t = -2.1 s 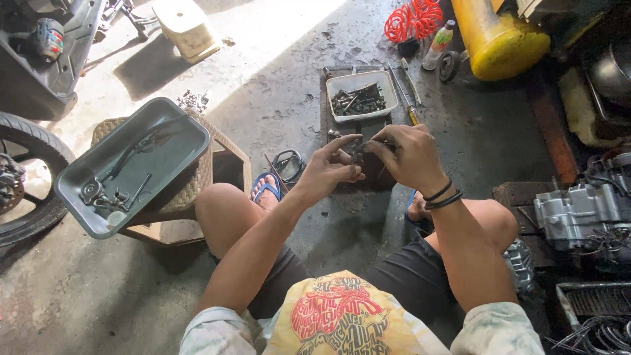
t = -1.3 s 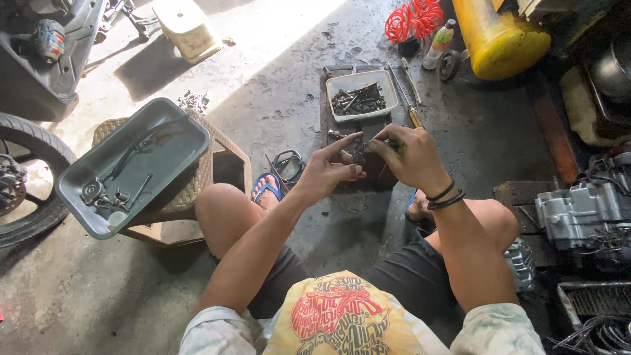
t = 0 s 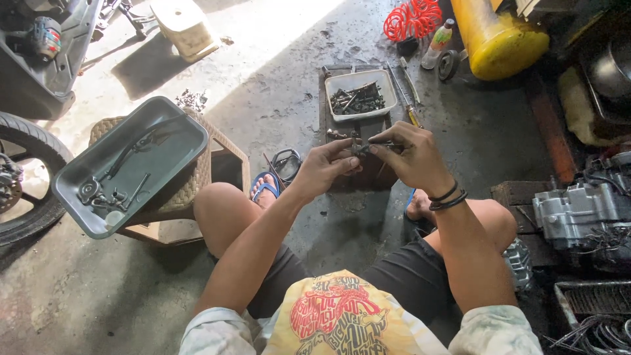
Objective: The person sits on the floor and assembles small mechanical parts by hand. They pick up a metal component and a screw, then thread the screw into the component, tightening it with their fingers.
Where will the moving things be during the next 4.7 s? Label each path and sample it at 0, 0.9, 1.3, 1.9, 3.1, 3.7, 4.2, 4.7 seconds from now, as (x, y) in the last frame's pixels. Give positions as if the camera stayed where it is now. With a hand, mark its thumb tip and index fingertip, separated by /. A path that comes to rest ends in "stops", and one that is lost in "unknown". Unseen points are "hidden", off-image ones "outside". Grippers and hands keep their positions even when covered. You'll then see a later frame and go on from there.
small metal rocker arm part: (356, 151) (354, 150) (355, 151) (355, 149) (353, 150) (345, 143) stops
thin black brush-like tool: (383, 145) (384, 145) (382, 148) (384, 143) (390, 138) (391, 133) (389, 135) (378, 137)
left hand: (359, 162)/(356, 140) (360, 164)/(357, 140) (359, 165)/(355, 142) (357, 166)/(355, 143) (354, 163)/(357, 141) (339, 148)/(348, 135) (351, 156)/(348, 138) (354, 155)/(350, 139)
right hand: (371, 144)/(373, 140) (377, 143)/(379, 140) (372, 150)/(374, 145) (376, 142)/(378, 139) (383, 136)/(383, 134) (396, 123)/(397, 122) (381, 134)/(381, 129) (376, 137)/(377, 132)

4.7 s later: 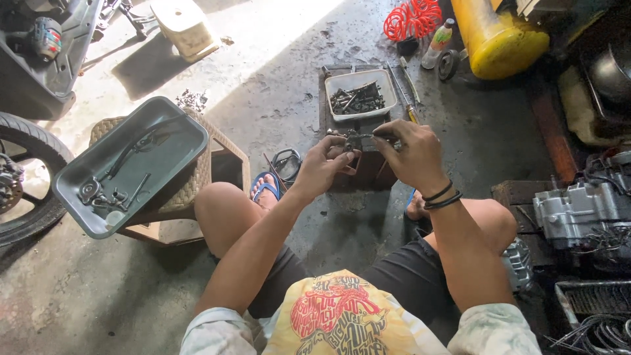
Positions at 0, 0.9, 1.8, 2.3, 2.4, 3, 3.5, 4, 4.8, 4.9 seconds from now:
thin black brush-like tool: (379, 137) (385, 129) (388, 123) (384, 132) (393, 119) (391, 124) (374, 123) (367, 125) (388, 113) (391, 112)
left hand: (354, 155)/(350, 139) (353, 154)/(353, 139) (348, 149)/(350, 137) (351, 150)/(352, 136) (350, 152)/(352, 137) (350, 149)/(352, 139) (353, 152)/(355, 140) (354, 153)/(357, 141) (345, 142)/(348, 136) (345, 143)/(347, 135)
right hand: (376, 137)/(377, 132) (385, 130)/(383, 125) (389, 126)/(388, 121) (380, 134)/(379, 128) (393, 123)/(391, 118) (398, 124)/(388, 120) (365, 145)/(366, 139) (364, 149)/(363, 145) (382, 129)/(383, 133) (383, 129)/(379, 126)

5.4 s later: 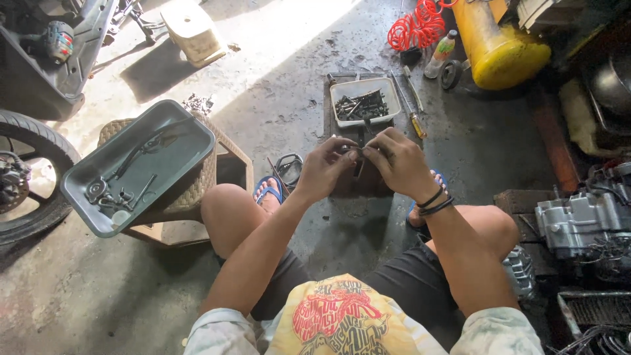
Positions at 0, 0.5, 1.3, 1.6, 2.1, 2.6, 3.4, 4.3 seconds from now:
small metal rocker arm part: (350, 149) (350, 149) (344, 143) (343, 145) (341, 142) stops
thin black brush-like tool: (367, 133) (381, 125) (380, 137) (393, 122) (371, 134) (382, 125) (364, 134) (363, 127)
left hand: (356, 152)/(357, 141) (355, 154)/(353, 141) (350, 148)/(336, 128) (354, 152)/(346, 141) (350, 146)/(341, 136) stops
right hand: (367, 147)/(366, 148) (367, 148)/(369, 137) (378, 139)/(376, 136) (397, 121)/(394, 120) (375, 136)/(376, 132) (380, 126)/(385, 125) (359, 134)/(359, 135) (362, 127)/(362, 125)

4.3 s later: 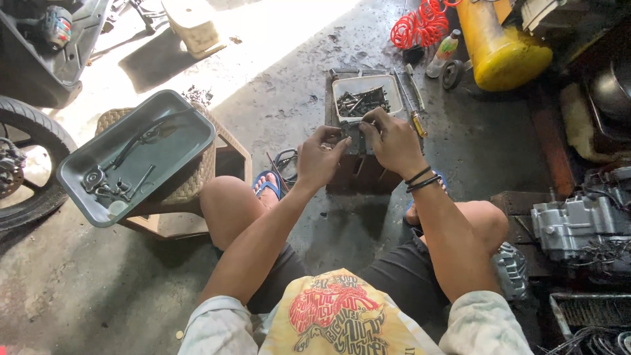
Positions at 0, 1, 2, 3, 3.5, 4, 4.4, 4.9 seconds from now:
thin black brush-like tool: (366, 123) (378, 125) (376, 126) (378, 136) (381, 130) (377, 138) (380, 133) (375, 137)
left hand: (348, 141)/(339, 132) (345, 135)/(336, 127) (358, 150)/(349, 137) stops
right hand: (365, 123)/(365, 122) (376, 129)/(378, 127) (376, 126)/(379, 126) (370, 135)/(373, 136) (377, 127)/(379, 129) (368, 134)/(369, 138) (374, 129)/(375, 133) (369, 135)/(372, 136)

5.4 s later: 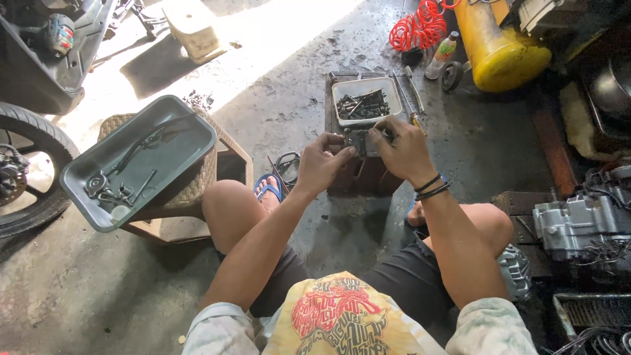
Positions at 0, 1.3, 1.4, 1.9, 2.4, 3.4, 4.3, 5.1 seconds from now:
thin black brush-like tool: (380, 132) (386, 128) (376, 138) (381, 133) (374, 145) (372, 140) (370, 147) (371, 140)
right hand: (374, 129)/(375, 132) (382, 127)/(382, 130) (369, 134)/(370, 137) (374, 128)/(377, 133) (366, 141)/(369, 144) (368, 140)/(371, 141) (367, 146)/(369, 147) (368, 138)/(369, 140)

